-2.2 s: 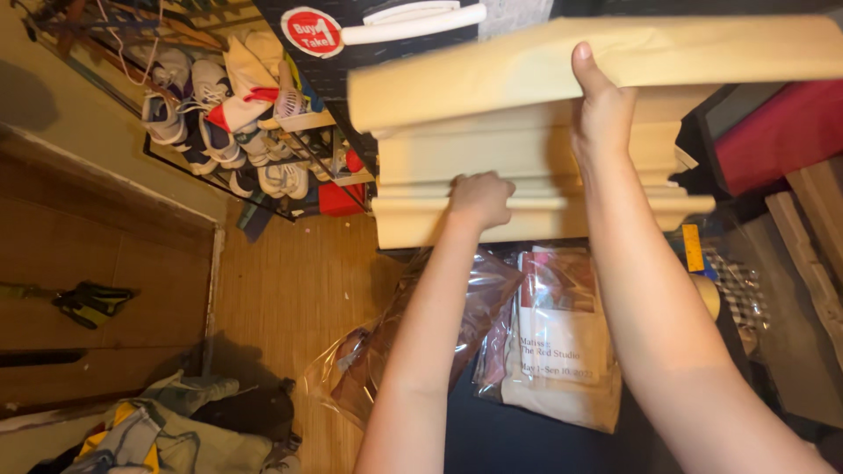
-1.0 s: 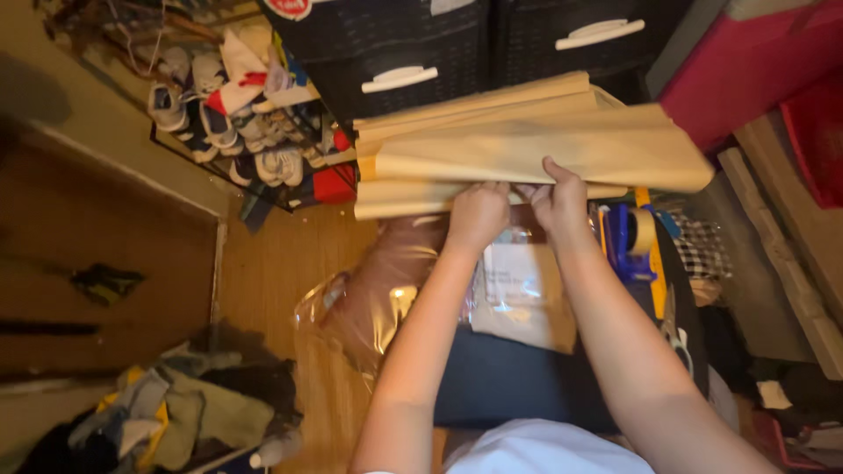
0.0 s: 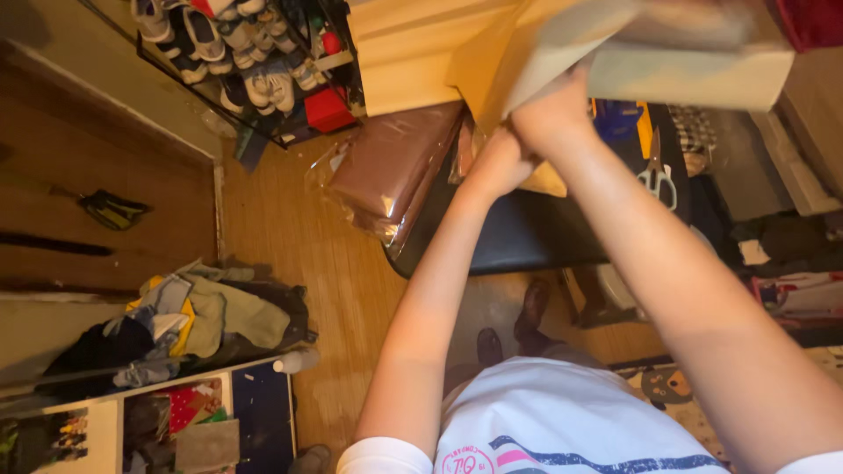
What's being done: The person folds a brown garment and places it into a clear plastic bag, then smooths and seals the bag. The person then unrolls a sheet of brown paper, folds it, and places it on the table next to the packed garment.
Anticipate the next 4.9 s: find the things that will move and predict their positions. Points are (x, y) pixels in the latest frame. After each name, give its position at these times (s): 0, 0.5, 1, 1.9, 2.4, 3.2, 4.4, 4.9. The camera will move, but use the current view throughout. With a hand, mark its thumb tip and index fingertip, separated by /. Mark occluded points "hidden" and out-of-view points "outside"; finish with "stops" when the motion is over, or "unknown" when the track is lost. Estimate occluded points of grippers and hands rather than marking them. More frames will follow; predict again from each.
brown paper sheet: (580, 66) (556, 81) (543, 197) (541, 247) stops
stack of brown paper sheets: (421, 46) (421, 46) (421, 46) (485, 30) (525, 46) stops
white printed garments in clear plastic bag: (468, 155) (468, 155) (468, 155) (468, 155) (528, 182) (530, 170) (540, 108) (414, 141)
left hand: (549, 148)/(547, 111) (533, 163)/(528, 158) (511, 170)/(504, 149) (491, 76)/(485, 49) (491, 115)/(481, 104) (512, 173)/(470, 178) (497, 93)/(505, 99) (417, 129)/(380, 103)
right hand: (513, 74)/(516, 49) (524, 107)/(520, 77) (516, 275)/(511, 221) (539, 67)/(550, 37) (547, 146)/(574, 140) (539, 167)/(538, 165) (541, 87)/(561, 88) (438, 159)/(445, 156)

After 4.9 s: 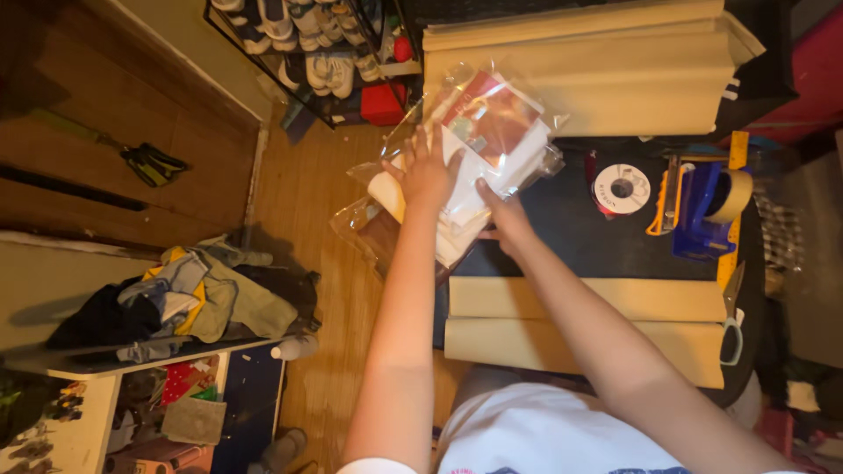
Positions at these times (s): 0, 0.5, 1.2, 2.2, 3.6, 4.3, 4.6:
brown paper sheet: (586, 329) (586, 329) (618, 309) (591, 191) (628, 236) (580, 265) (581, 269)
white printed garments in clear plastic bag: (461, 161) (462, 141) stops
left hand: (468, 151)/(437, 116) (506, 164)/(503, 134) (563, 282)/(567, 251) (540, 154)/(562, 175) (651, 264)/(640, 253) (572, 305)/(564, 276) (554, 296)/(536, 266)
right hand: (482, 187)/(489, 183) (535, 223)/(545, 198) (637, 276)/(634, 259) (567, 224)/(590, 188) (679, 243)/(647, 245) (618, 280)/(595, 244) (595, 301)/(580, 277)

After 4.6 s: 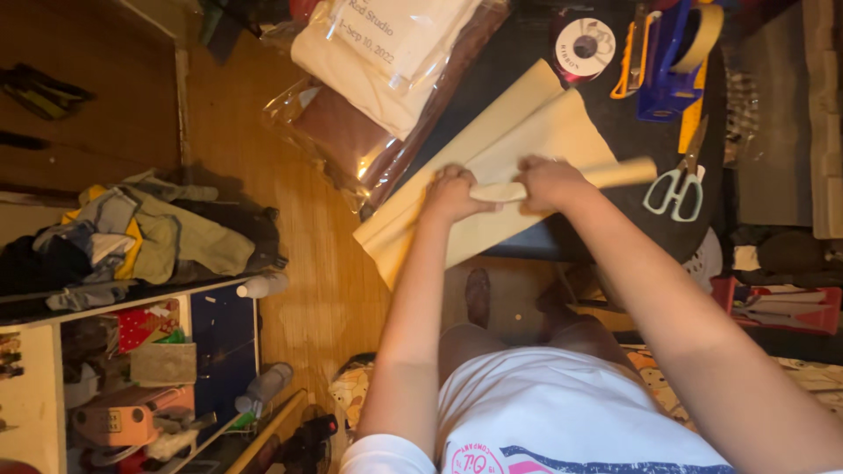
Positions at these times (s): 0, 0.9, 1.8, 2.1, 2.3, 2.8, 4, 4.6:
brown paper sheet: (501, 171) (537, 224) (528, 223) (535, 218) (535, 217) (509, 215) (487, 215) (484, 205)
left hand: (490, 211)/(472, 182) (500, 188)/(498, 159) (472, 176)/(474, 123) (476, 147)/(472, 149) (477, 164)/(466, 147) (420, 151)/(411, 144) (347, 137)/(350, 135) (384, 120)/(377, 120)
right hand: (529, 211)/(515, 188) (540, 212)/(533, 177) (521, 126)/(513, 126) (526, 126)/(520, 129) (514, 127)/(515, 128) (481, 114)/(483, 111) (383, 130)/(385, 123) (449, 109)/(444, 107)

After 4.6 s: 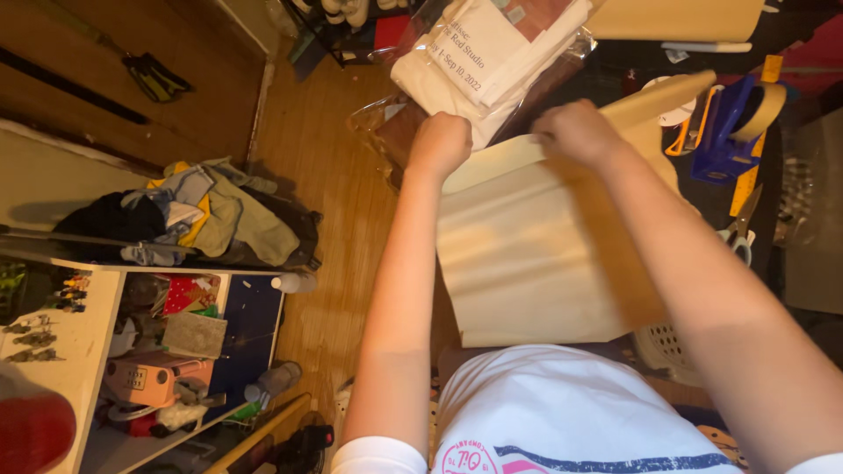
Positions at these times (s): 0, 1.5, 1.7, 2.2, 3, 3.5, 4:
brown paper sheet: (553, 230) (536, 190) (541, 190) (538, 209) (526, 198) (537, 198) (551, 176)
left hand: (476, 139)/(469, 138) (505, 219)/(501, 213) (512, 233)/(508, 227) (494, 234)/(501, 219) (527, 232)/(520, 214) (515, 228)/(498, 210) (552, 234)/(517, 216)
right hand: (538, 140)/(532, 137) (531, 230)/(542, 185) (547, 233)/(542, 209) (602, 268)/(579, 248) (541, 196)/(528, 183) (550, 192)/(544, 183) (525, 163)/(521, 151)

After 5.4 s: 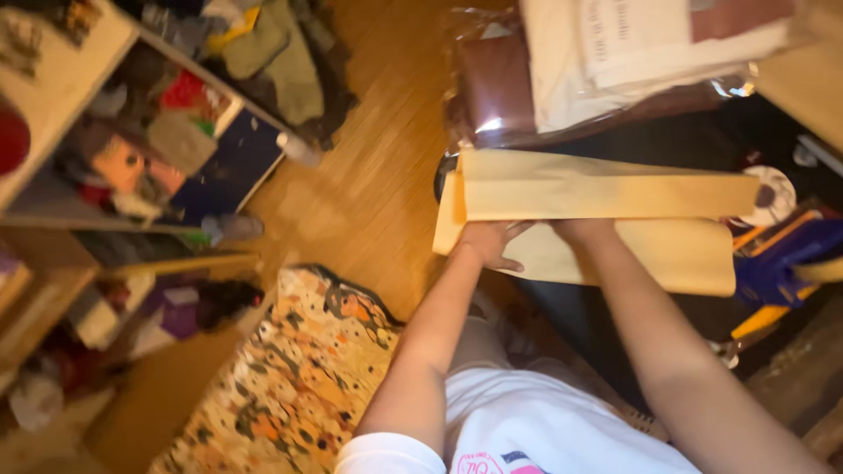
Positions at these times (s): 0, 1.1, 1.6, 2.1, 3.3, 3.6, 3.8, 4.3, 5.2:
brown paper sheet: (593, 217) (678, 192) outside (701, 301) (634, 309) (634, 306) (640, 306) (639, 315) (663, 286)
left hand: (518, 273)/(534, 216) (713, 185)/(708, 185) outside (618, 258)/(645, 258) (576, 269)/(604, 241) (579, 266)/(605, 237) (579, 260)/(604, 232) (564, 267)/(599, 232) (568, 236)/(599, 213)
right hand: (539, 210)/(540, 188) (715, 248)/(748, 223) outside (618, 288)/(659, 264) (617, 247)/(624, 250) (620, 245)/(630, 247) (624, 244)/(634, 245) (639, 244)/(649, 246) (569, 236)/(593, 231)

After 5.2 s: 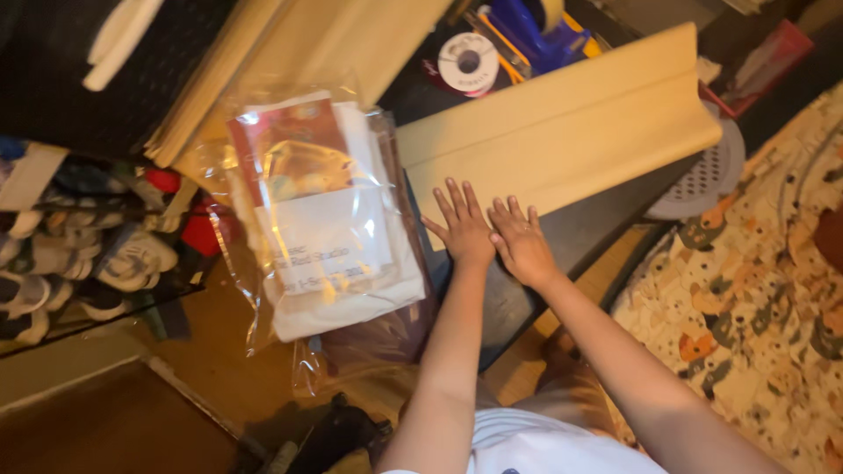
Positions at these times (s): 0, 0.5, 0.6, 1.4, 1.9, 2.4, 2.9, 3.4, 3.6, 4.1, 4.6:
brown paper sheet: (560, 138) (542, 146) (524, 154) (550, 161) (547, 151) (553, 147) (558, 163) (566, 170) (564, 163) (565, 165) (571, 165)
left hand: (489, 216)/(469, 183) (512, 225)/(515, 192) (545, 236)/(547, 201) (543, 226)/(538, 200) (530, 229)/(517, 162) (533, 230)/(520, 163) (534, 218)/(524, 204) (520, 170)/(495, 131) (529, 174)/(501, 131) (534, 186)/(505, 130) (535, 185)/(508, 129)
right hand: (491, 237)/(490, 209) (565, 204)/(585, 172) (557, 210)/(575, 179) (526, 178)/(523, 155) (568, 101)/(548, 129) (577, 69)/(572, 76) (580, 170)/(584, 163) (564, 193)/(575, 194) (558, 185)/(577, 189) (562, 189)/(576, 195) (578, 182)/(591, 177)

